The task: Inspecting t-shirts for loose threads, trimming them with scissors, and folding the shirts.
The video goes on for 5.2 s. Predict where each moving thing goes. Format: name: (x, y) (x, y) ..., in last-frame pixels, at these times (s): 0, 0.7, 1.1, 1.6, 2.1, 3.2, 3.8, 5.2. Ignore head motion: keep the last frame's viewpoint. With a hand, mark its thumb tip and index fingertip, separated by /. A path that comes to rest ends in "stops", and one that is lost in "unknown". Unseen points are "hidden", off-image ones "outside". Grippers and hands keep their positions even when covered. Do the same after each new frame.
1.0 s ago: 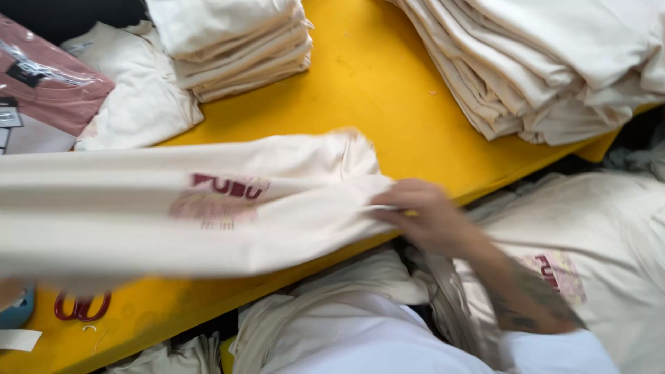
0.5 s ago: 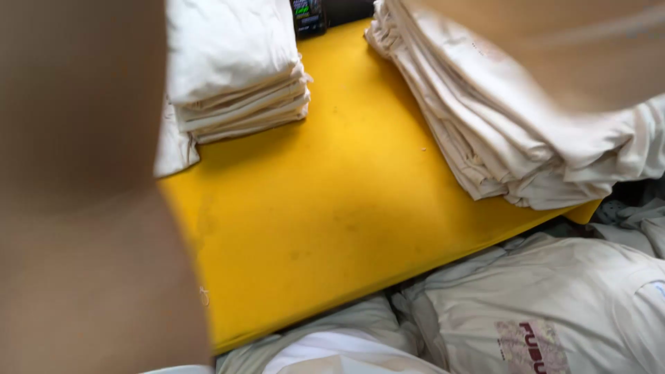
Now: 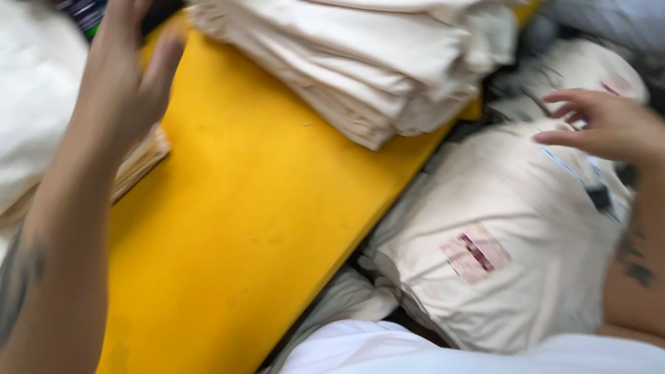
cream FUBU t-shirt: (504, 239) (501, 284) outside outside (125, 331) (126, 290) (139, 283) (122, 286)
pink thread snips: hidden hidden hidden hidden hidden outside outside (243, 233)
left hand: (174, 34)/outside (208, 351)/(202, 299) (295, 327)/(298, 306) (157, 138)/(148, 116) outside (127, 326)/(124, 323) outside (243, 231)/(241, 224)
right hand: (537, 138)/(543, 103) (507, 145)/(506, 136) outside outside (216, 182)/(212, 143) (289, 238)/(272, 207) (267, 214)/(266, 207) (260, 211)/(261, 207)

